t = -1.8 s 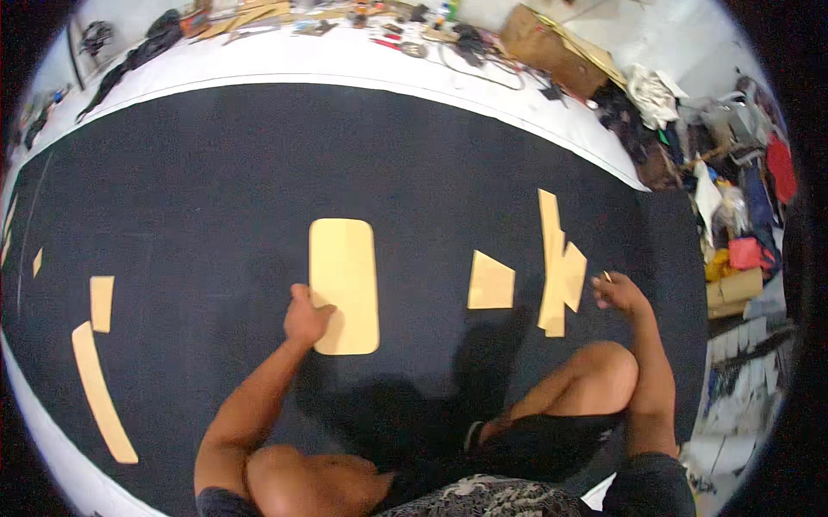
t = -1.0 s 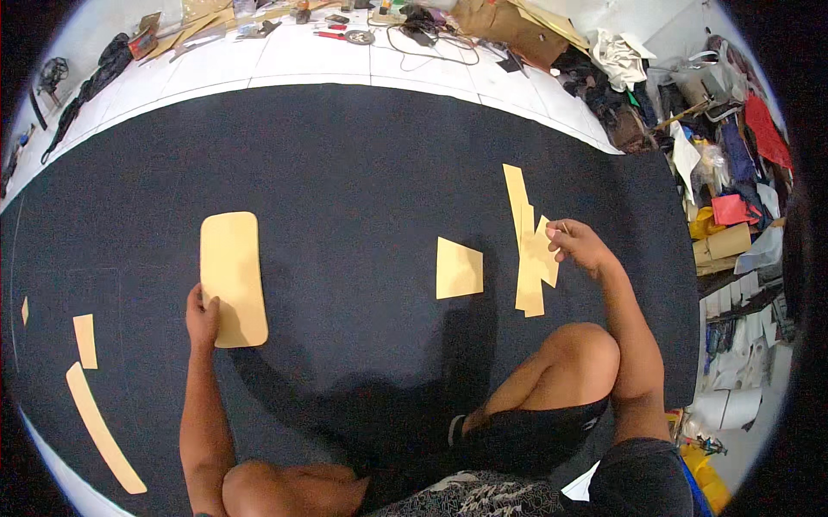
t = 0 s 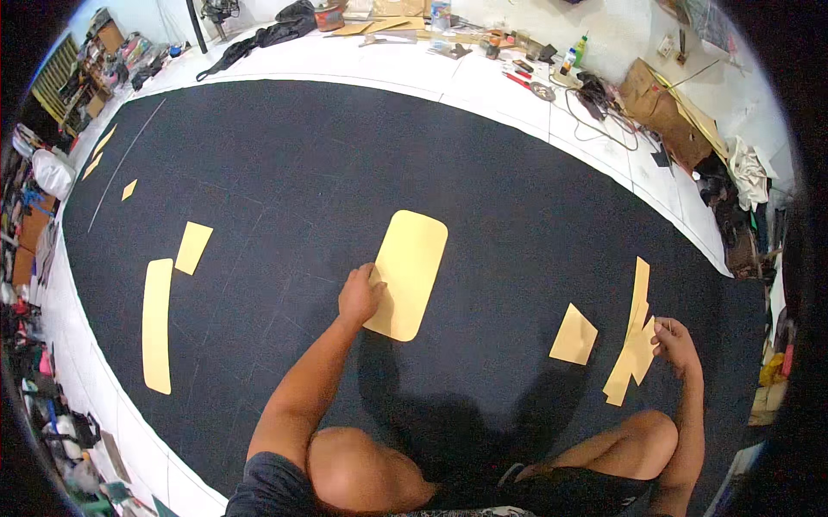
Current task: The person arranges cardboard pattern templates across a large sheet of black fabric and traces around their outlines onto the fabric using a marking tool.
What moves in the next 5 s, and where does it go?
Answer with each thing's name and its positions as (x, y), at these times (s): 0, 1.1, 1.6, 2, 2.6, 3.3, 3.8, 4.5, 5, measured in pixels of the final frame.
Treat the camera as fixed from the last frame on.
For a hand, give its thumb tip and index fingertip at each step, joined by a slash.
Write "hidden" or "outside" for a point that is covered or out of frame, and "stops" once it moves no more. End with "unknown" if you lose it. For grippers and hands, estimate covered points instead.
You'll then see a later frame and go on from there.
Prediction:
rounded rectangular cardboard template: (406, 274) (393, 271) (464, 311) stops
wide trapezoid cardboard template: (574, 336) (574, 336) (567, 331) (487, 284) (361, 255) (351, 250) (354, 252) (337, 258) (333, 252)
thin marking pen: (660, 321) hidden (591, 347) hidden hidden hidden hidden hidden hidden
left hand: (382, 285)/(370, 266) (381, 305)/(356, 281) (444, 352)/(441, 334) (491, 314)/(491, 313) (336, 257)/(330, 241) (352, 278)/(348, 267) (356, 280)/(351, 267) (331, 287)/(331, 274) (331, 280)/(329, 267)
right hand: (656, 324)/(653, 324) (646, 329)/(644, 332) (572, 349)/(579, 357) (490, 341)/(493, 321) (555, 354)/(558, 351) (561, 363)/(563, 361) (562, 366)/(563, 364) (557, 374)/(561, 371) (593, 405)/(605, 402)

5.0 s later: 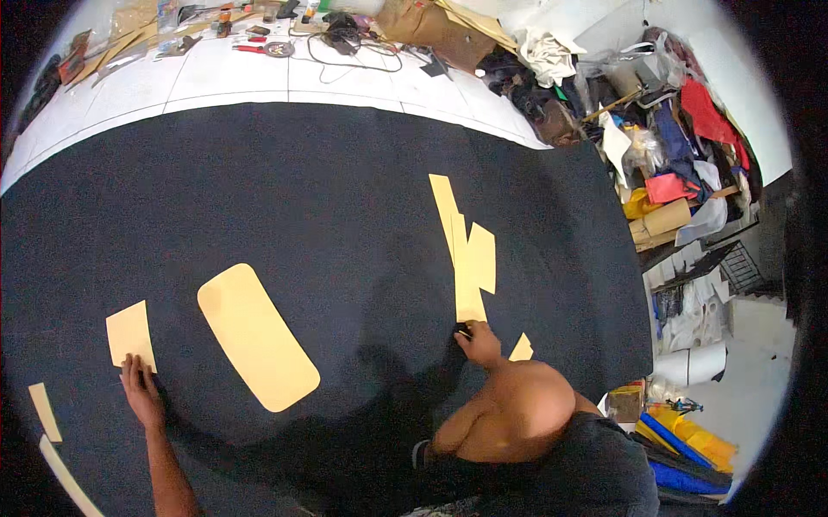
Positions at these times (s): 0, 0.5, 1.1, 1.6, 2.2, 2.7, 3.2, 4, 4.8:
rounded rectangular cardboard template: (256, 337) (256, 337) (256, 337) (256, 337) (256, 337) (148, 312) (126, 306) (123, 310) (130, 307)
wide trapezoid cardboard template: (131, 337) (135, 339) (135, 345) (144, 351) (354, 364) (433, 308) (439, 308) (396, 324) (396, 324)
thin marking pen: hidden hidden hidden hidden hidden (464, 315) (462, 325) (195, 313) (165, 357)
left hand: (143, 370)/(134, 357) (149, 367)/(140, 356) (149, 366)/(134, 356) (129, 368)/(118, 365) (332, 388)/(318, 378) (176, 351)/(156, 336) (143, 350)/(129, 333) (123, 398)/(107, 396) (132, 404)/(116, 403)
right hand: (458, 336)/(468, 325) (462, 336)/(474, 318) (462, 338)/(472, 320) (398, 344)/(403, 331) (384, 345)/(380, 330) (453, 322)/(459, 313) (452, 334)/(457, 327) (194, 318)/(181, 298) (165, 362)/(154, 341)

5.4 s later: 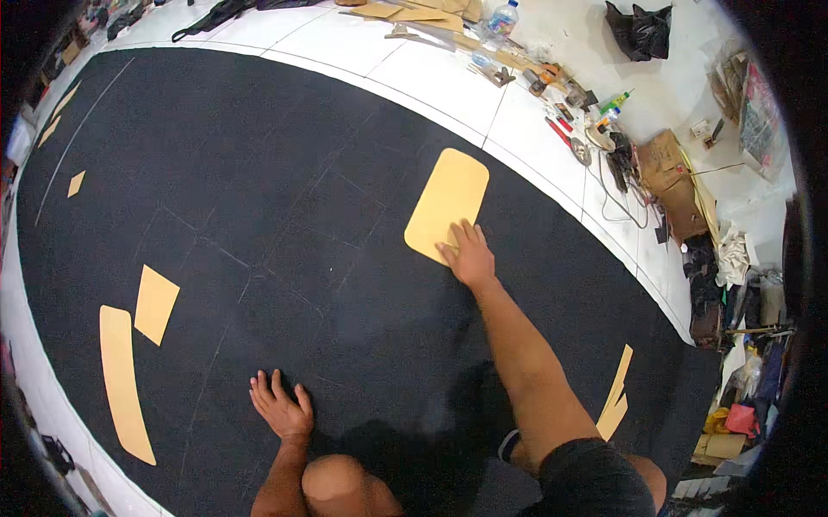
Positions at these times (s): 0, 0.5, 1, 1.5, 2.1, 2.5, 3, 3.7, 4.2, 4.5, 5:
rounded rectangular cardboard template: (448, 207) (443, 198) (407, 279) (382, 284) (378, 317) stops
thin marking pen: hidden hidden (461, 282) (430, 278) (409, 283) (406, 280) hidden hidden hidden hidden hidden
left hand: (296, 388)/(273, 373) (298, 388)/(275, 373) (299, 396)/(277, 380) (298, 390)/(277, 374) (353, 392)/(328, 379) (362, 380)/(333, 367) stops
right hand: (440, 246)/(454, 225) (430, 239)/(448, 217) (450, 295)/(450, 271) (420, 285)/(415, 260) (400, 293)/(395, 260) (395, 292)/(388, 257) (417, 273)/(413, 244) unknown

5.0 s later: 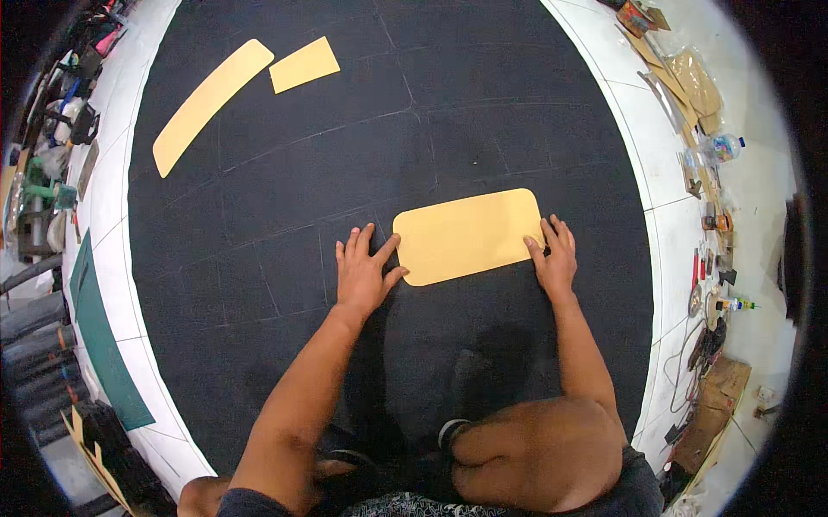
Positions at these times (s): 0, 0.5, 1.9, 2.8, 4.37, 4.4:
thin marking pen: hidden hidden hidden (514, 210) (407, 217) (409, 216)
left hand: (404, 272)/(396, 237) (402, 271)/(395, 236) (429, 267)/(427, 253) (466, 275)/(454, 242) (464, 276)/(455, 250) (464, 276)/(455, 250)
right hand: (528, 242)/(545, 221) (528, 242)/(545, 222) (527, 242)/(544, 225) (517, 207)/(503, 209) (407, 219)/(406, 213) (408, 218)/(407, 212)

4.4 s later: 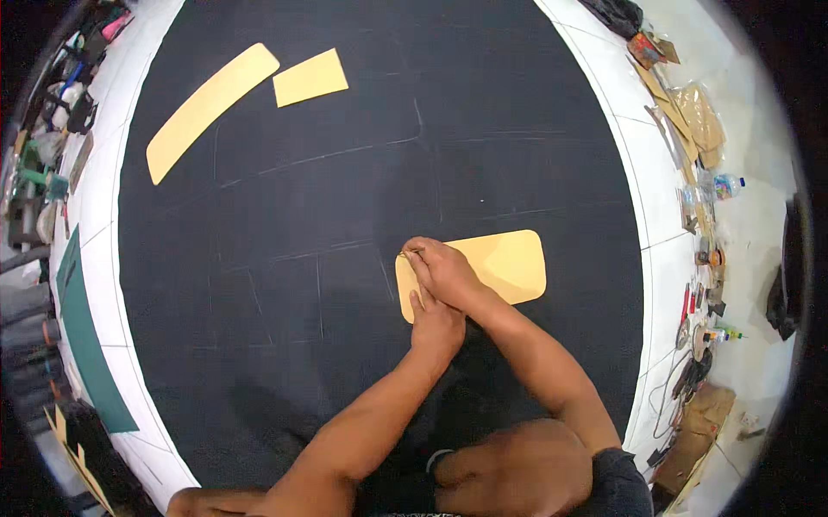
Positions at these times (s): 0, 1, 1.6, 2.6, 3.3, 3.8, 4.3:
thin marking pen: (411, 251) (521, 234) (536, 230) (549, 286) (528, 308) (504, 306) (468, 315)
left hand: (461, 312)/(453, 284) (445, 301)/(456, 270) (446, 306)/(454, 269) (441, 305)/(454, 267) (448, 304)/(459, 264) (448, 305)/(459, 267) (459, 276)/(456, 267)
right hand: (410, 254)/(409, 247) (518, 234)/(516, 229) (537, 231)/(535, 230) (547, 285)/(546, 279) (523, 309)/(524, 304) (505, 308)/(506, 303) (467, 322)/(466, 314)

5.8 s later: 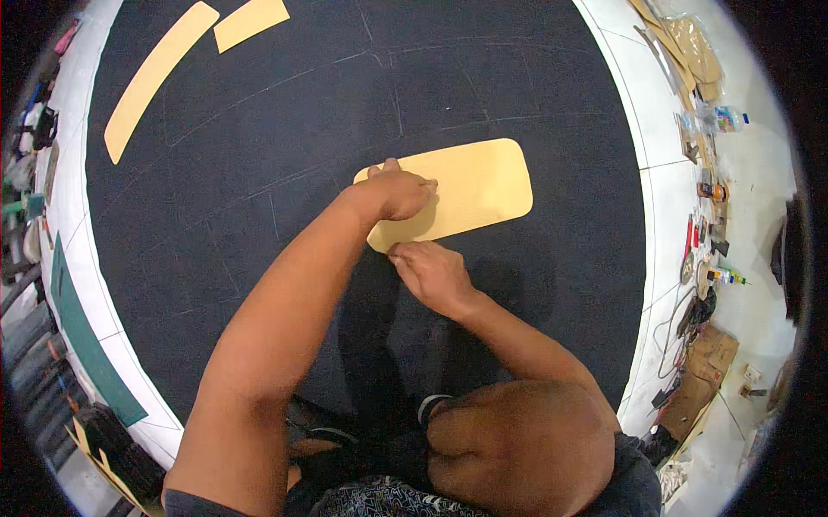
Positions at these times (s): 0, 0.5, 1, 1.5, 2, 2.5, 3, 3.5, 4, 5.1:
rounded rectangular cardboard template: (444, 193) (446, 192) (422, 185) (539, 180) (532, 178) (573, 163) (567, 164) stops
thin marking pen: (395, 255) (532, 212) (450, 259) (555, 214) (547, 195) (586, 173) (574, 172) stops
left hand: (439, 191)/(434, 189) (433, 194)/(429, 189) (411, 223)/(405, 186) (387, 251)/(384, 228) (388, 257)/(380, 231) (432, 223)/(425, 199) (507, 184)/(500, 153) (508, 187)/(501, 152) (508, 191)/(499, 158) (502, 192)/(498, 161)
right hand: (397, 262)/(397, 254) (520, 216)/(522, 213) (442, 262)/(440, 251) (548, 226)/(553, 216) (524, 223)/(541, 199) (549, 184)/(574, 171) (545, 190)/(565, 175) stops

